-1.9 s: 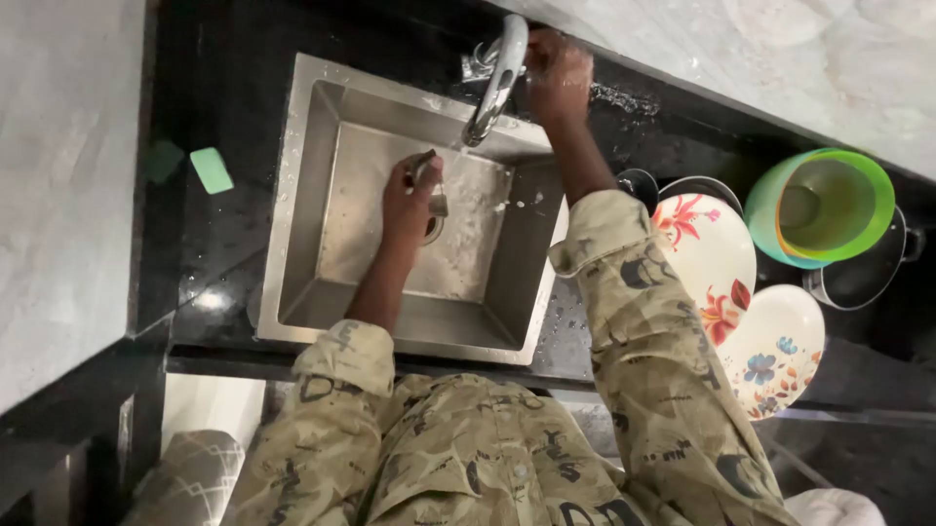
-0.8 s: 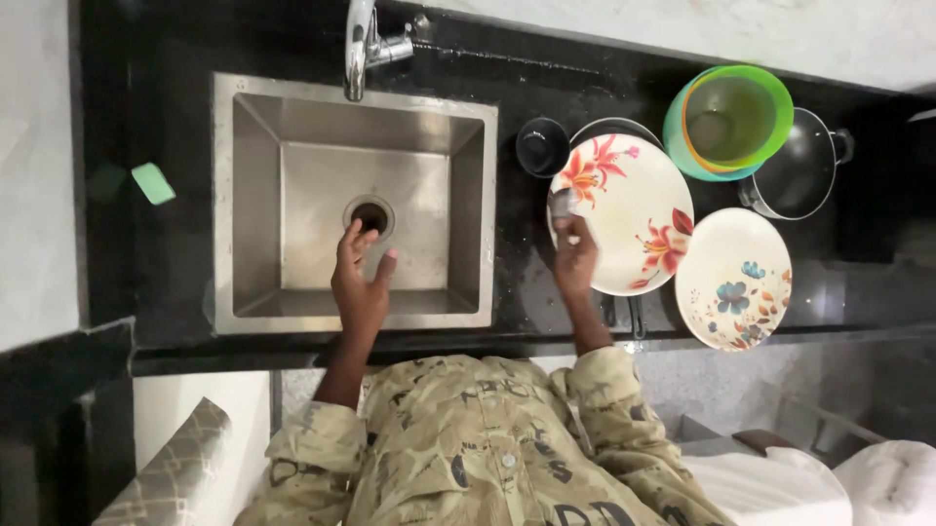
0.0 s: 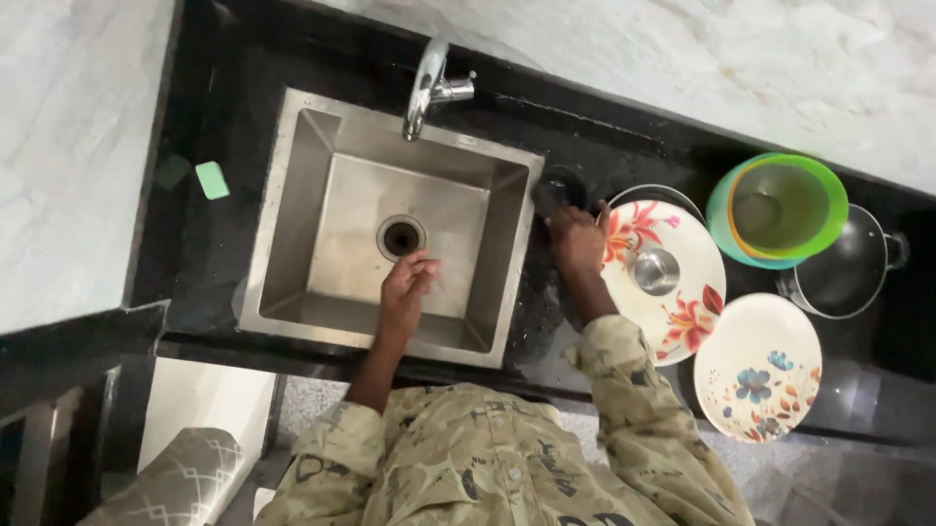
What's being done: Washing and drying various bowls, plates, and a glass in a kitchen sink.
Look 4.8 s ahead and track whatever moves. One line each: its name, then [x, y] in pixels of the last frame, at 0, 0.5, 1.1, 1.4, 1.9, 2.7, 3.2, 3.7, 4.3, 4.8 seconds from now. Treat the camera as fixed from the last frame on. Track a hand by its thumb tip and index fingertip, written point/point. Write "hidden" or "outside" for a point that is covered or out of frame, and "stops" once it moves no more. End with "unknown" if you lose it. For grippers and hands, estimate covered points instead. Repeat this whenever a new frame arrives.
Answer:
small black bowl: [559, 194] [413, 189] [403, 172] [394, 180] [387, 176] [386, 191] [382, 186] [375, 193] [501, 262] [678, 310]
left hand: [427, 270]/[426, 252] [373, 180]/[405, 175] [358, 162]/[395, 157] [365, 161]/[390, 162] [358, 164]/[398, 174] [354, 173]/[381, 169] [349, 174]/[389, 164] [385, 175]/[353, 171] [369, 239]/[383, 237] [390, 245]/[398, 241]
right hand: [552, 219]/[553, 210] [458, 127]/[463, 79] [442, 147]/[449, 139] [396, 224]/[396, 204] [403, 184]/[407, 184] [439, 112]/[439, 100] [474, 85]/[475, 79] [416, 209]/[412, 189] [531, 284]/[526, 257] [654, 327]/[664, 327]

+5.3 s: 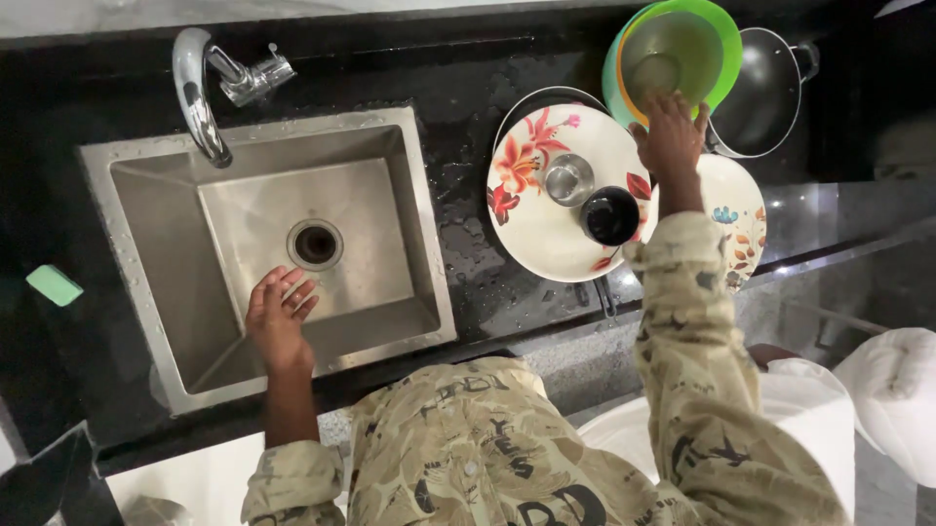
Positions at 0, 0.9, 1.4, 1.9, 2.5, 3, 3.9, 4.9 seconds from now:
translucent grey bowl: [668, 63] [292, 213] [277, 201] [301, 211] [310, 218] [293, 245] [306, 248] [485, 238]
chrome faucet handle: [272, 72] [272, 72] [282, 80] [283, 83] [283, 83] [283, 83] [274, 78] [270, 105]
left hand: [273, 279]/[280, 271] [272, 233]/[270, 211] [207, 226]/[235, 205] [244, 220]/[245, 205] [283, 178]/[253, 171] [216, 249]/[239, 235] [259, 235]/[264, 245] [236, 314]/[243, 301]
right hand: [635, 120]/[652, 91] [341, 258]/[327, 239] [282, 98]/[266, 79] [257, 210]/[249, 205] [313, 171]/[313, 186] [267, 156]/[253, 135] [289, 97]/[292, 77] [498, 270]/[510, 272]

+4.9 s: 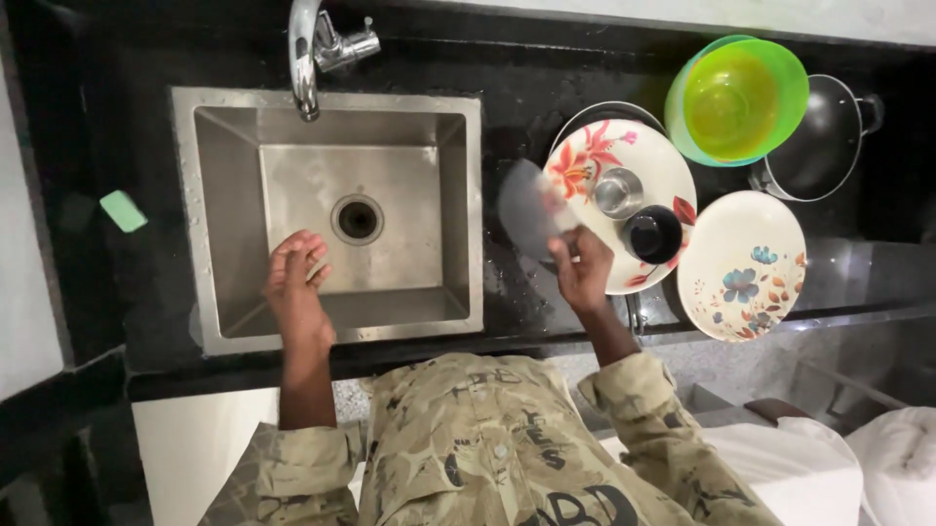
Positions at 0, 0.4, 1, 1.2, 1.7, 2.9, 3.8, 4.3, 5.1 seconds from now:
translucent grey bowl: [537, 210] [594, 213] [581, 207] stops
green plastic bowl: [741, 101] [741, 101] [741, 101] [741, 99] [419, 171] [353, 195] [345, 200] [327, 194] [322, 225]
chrome faucet handle: [360, 44] [360, 44] [360, 44] [360, 44] [360, 44] [360, 44] [360, 44] [360, 44] [341, 58]
left hand: [297, 245]/[302, 236] [319, 244]/[324, 235] [302, 259]/[308, 250] [309, 256]/[313, 248] [372, 221]/[356, 197] [292, 215]/[286, 197] [337, 154]/[295, 147] [258, 191]/[271, 182] [301, 231]/[304, 239]
right hand: [551, 239]/[560, 244] [615, 234]/[642, 219] [695, 152]/[726, 132] [728, 132]/[740, 131] [461, 242]/[466, 223] [329, 166]/[322, 168] [361, 176]/[368, 188] [370, 129]/[360, 132] [366, 63]/[358, 51]

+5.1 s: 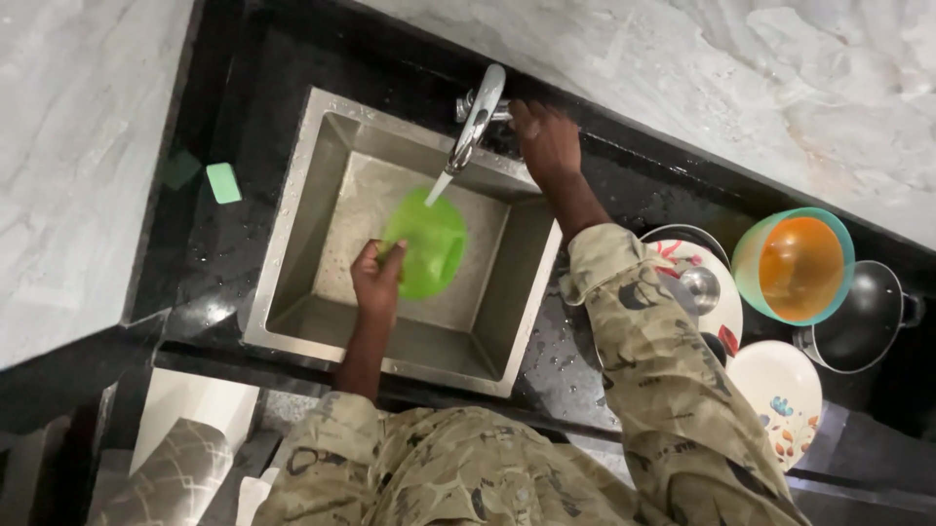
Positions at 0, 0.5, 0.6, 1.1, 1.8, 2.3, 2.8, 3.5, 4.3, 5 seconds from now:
green plastic bowl: [424, 244] [460, 284] [452, 296] [575, 260] [684, 314] stops
orange plastic bowl: [800, 269] [800, 269] [800, 269] [800, 269] [800, 269] [795, 274] [765, 232] [443, 260] [448, 211] [427, 203]
chrome faucet handle: [507, 111] [515, 111] [515, 111] [515, 111] [515, 111] [515, 111] [515, 111] [515, 111] [515, 111] [521, 98]
left hand: [400, 242]/[398, 249] [467, 270]/[449, 252] [466, 260]/[446, 238] [406, 268]/[395, 254] [431, 298]/[429, 284] [409, 302]/[405, 286] [431, 286]/[427, 265] [409, 254]/[401, 268] [428, 201]/[427, 203] [441, 238]/[443, 221]
right hand: [518, 119]/[517, 107] [485, 238]/[479, 232] [477, 260]/[466, 261] [620, 298]/[594, 279] [758, 310]/[782, 302] [751, 294]/[759, 293] [829, 290]/[818, 290] [525, 132]/[540, 97] [473, 161]/[470, 143] [517, 122]/[526, 96]

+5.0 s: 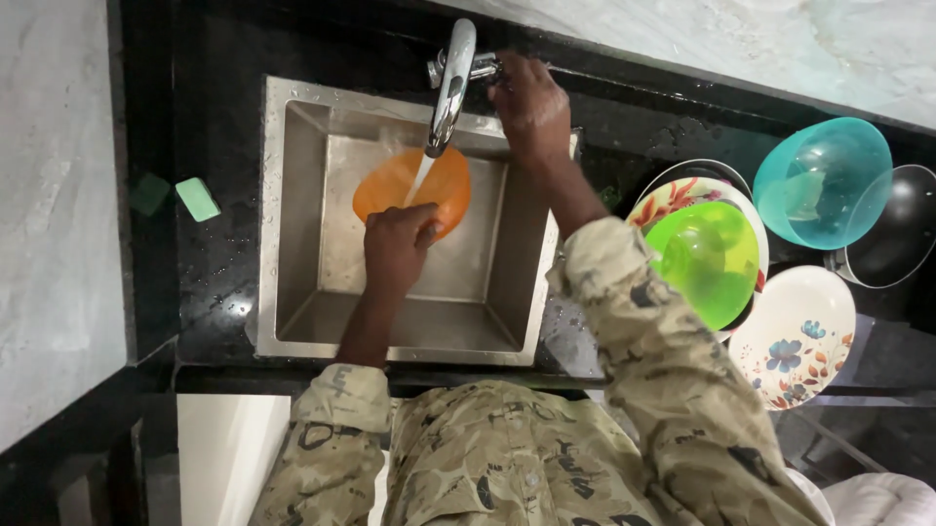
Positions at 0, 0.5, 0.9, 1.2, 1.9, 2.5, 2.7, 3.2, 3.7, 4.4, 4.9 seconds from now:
orange plastic bowl: [414, 193] [419, 188] [428, 207] [442, 224] [441, 233] [439, 250] [437, 248] [436, 247] [417, 238] [404, 233] [393, 246]
chrome faucet handle: [493, 64] [486, 68] [482, 80] [482, 80] [482, 80] [482, 80] [482, 80] [482, 80] [482, 80] [482, 80] [493, 48]
left hand: [436, 226]/[435, 208] [438, 244]/[442, 226] [444, 276]/[448, 258] [410, 264]/[362, 222] [419, 278]/[382, 232] [415, 288]/[385, 246] [414, 288]/[383, 246] [413, 286]/[376, 241] [371, 258]/[370, 241] [336, 245]/[349, 230] [331, 251]/[344, 246]
right hand: [495, 88]/[500, 58] [493, 53]/[496, 39] [479, 209]/[475, 175] [497, 217]/[495, 180] [425, 261]/[422, 247] [414, 243]/[415, 227] [416, 245]/[419, 231] [414, 247]/[416, 237] [447, 286]/[444, 274] [480, 153]/[484, 133] [498, 32]/[505, 26]

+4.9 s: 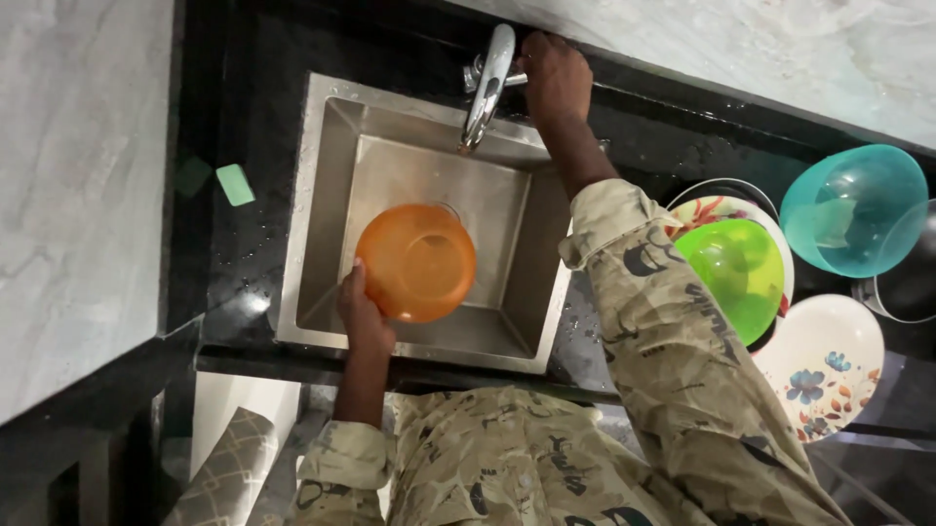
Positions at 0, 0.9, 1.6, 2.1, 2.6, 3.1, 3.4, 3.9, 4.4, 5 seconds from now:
orange plastic bowl: [415, 262] [410, 269] [487, 329] [562, 182] [589, 169] [589, 169] [589, 169] [589, 175] [567, 250] [517, 284]
teal plastic bowl: [854, 210] [854, 210] [854, 210] [854, 210] [854, 210] [817, 203] [808, 201] [856, 229] stops
white wiping cloth: [823, 224] [823, 224] [823, 224] [823, 224] [823, 224] [823, 224] [817, 224] [857, 288] [680, 322] [599, 227]
chrome faucet handle: [519, 75] [526, 123] stops
left hand: [356, 264]/[368, 260] [390, 262]/[374, 264] [426, 332]/[427, 287] [451, 307]/[427, 274] [439, 326]/[438, 307] [467, 310]/[469, 295] [478, 316]/[478, 300] [574, 268]/[578, 231] [547, 288]/[543, 274] [470, 331]/[477, 305]
right hand: [526, 57]/[532, 52] [518, 273]/[527, 244] [528, 382]/[542, 341] [567, 244]/[574, 229] [791, 240]/[823, 226] [820, 251]/[812, 243] [813, 231]/[811, 221] [840, 283]/[848, 285] [663, 335]/[683, 291] [585, 240]/[553, 224]

